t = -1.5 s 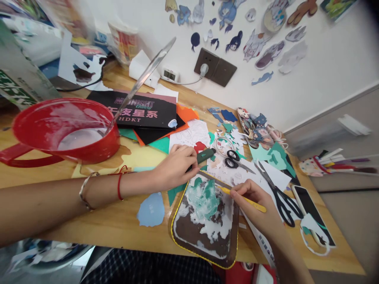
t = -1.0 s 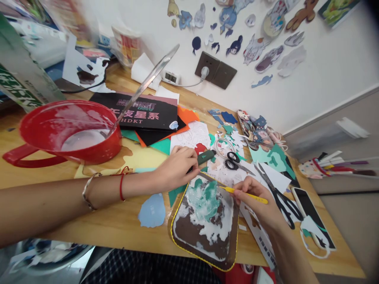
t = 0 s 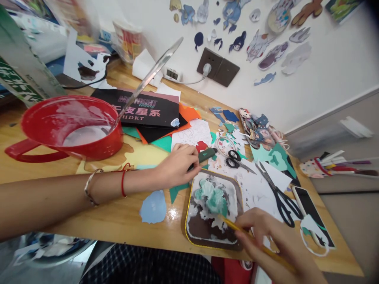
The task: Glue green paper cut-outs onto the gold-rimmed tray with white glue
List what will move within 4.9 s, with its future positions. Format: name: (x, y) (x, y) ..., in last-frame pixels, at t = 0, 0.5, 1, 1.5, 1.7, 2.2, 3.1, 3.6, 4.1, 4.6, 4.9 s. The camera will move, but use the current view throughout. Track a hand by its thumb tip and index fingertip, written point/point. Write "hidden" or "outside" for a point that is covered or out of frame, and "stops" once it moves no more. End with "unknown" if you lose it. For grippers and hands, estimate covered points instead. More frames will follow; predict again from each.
yellow tweezers: (252, 239) (243, 237) (237, 196) (228, 187) (222, 188) (221, 179) (220, 181) (216, 182) (214, 184) stops
right hand: (243, 233)/(261, 247) (235, 233)/(247, 242) (229, 187)/(237, 193) (226, 189)/(225, 190) (228, 187)/(218, 183) (225, 180)/(220, 178) (222, 178)/(218, 180) (221, 180)/(216, 182) (218, 182)/(214, 183) stops

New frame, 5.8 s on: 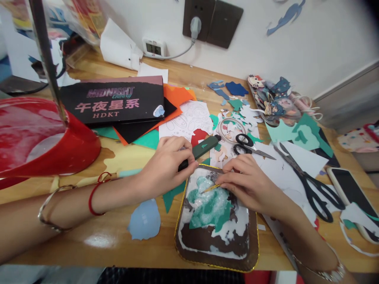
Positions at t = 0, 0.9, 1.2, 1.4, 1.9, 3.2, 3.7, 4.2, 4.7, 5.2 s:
yellow tweezers: (216, 186) (214, 185) (215, 184) (221, 179) (219, 177) (216, 187) (212, 189) (216, 186) (206, 192) (206, 191)
right hand: (223, 183)/(217, 184) (221, 181)/(215, 182) (224, 181)/(218, 182) (228, 177)/(221, 178) (227, 175)/(220, 175) (226, 183)/(219, 186) (224, 184)/(215, 188) (229, 185)/(217, 185) (224, 190)/(210, 191) (223, 189)/(209, 188)

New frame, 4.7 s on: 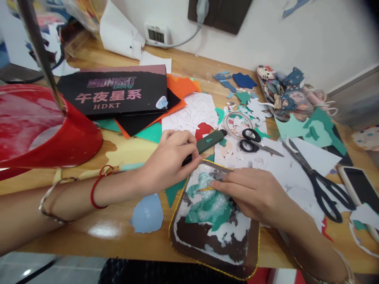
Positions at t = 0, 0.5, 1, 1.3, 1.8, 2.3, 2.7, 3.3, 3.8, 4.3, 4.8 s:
yellow tweezers: (211, 189) (210, 188) (212, 188) (210, 193) (226, 198) (256, 212) (251, 218) (229, 202) (222, 202) (224, 212) (227, 210)
right hand: (230, 187)/(214, 187) (229, 186)/(214, 185) (230, 185)/(213, 185) (230, 188)/(212, 190) (240, 192)/(225, 198) (276, 209)/(259, 213) (269, 209)/(248, 221) (244, 198)/(230, 197) (241, 197)/(225, 197) (244, 218)/(228, 210) (250, 213)/(232, 208)

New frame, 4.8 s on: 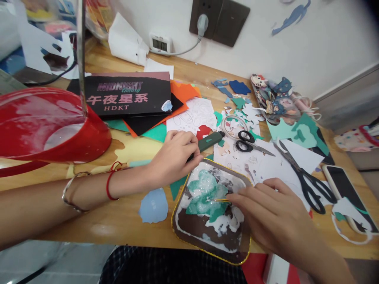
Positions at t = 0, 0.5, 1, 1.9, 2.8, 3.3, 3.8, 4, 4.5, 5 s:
yellow tweezers: (226, 200) (252, 194) (242, 194) hidden (256, 220) (252, 208) (227, 191) (229, 187) (212, 176) (208, 186)
green paper cut-out: (207, 196) (207, 196) (207, 196) hidden (215, 210) (215, 210) (215, 210) (215, 210) (215, 210) (212, 213)
right hand: (245, 201)/(230, 199) (258, 196)/(251, 194) (246, 192)/(241, 195) unknown

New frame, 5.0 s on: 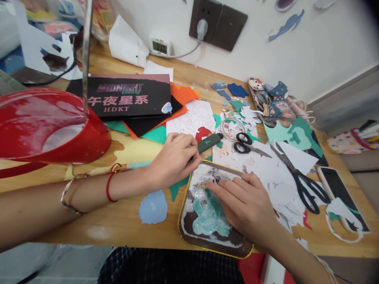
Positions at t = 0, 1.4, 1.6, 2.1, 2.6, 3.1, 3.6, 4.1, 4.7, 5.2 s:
yellow tweezers: (207, 187) (224, 196) (224, 197) (227, 201) (230, 200) (226, 198) (225, 196) (217, 190) (231, 190) (225, 196)
right hand: (221, 190)/(207, 186) (244, 200)/(227, 193) (244, 202)/(226, 193) (254, 222)/(230, 209) (252, 217)/(233, 208) (247, 204)/(229, 197) (238, 192)/(227, 193) (229, 190)/(218, 191) (242, 193)/(230, 198) (248, 212)/(229, 201)

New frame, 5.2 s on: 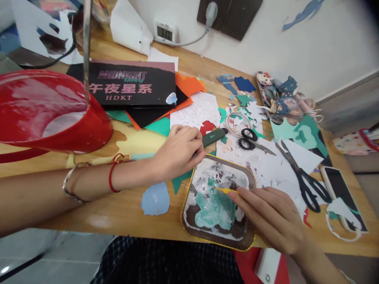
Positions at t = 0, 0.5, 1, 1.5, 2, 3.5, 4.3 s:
yellow tweezers: (229, 192) (236, 192) (242, 191) (249, 194) hidden (252, 189) (265, 191)
green paper cut-out: (215, 206) (215, 206) (213, 206) (218, 209) hidden (217, 192) (217, 193)
right hand: (252, 208)/(233, 196) (258, 200)/(242, 196) (246, 191)/(237, 189) (259, 193)/(252, 193) unknown

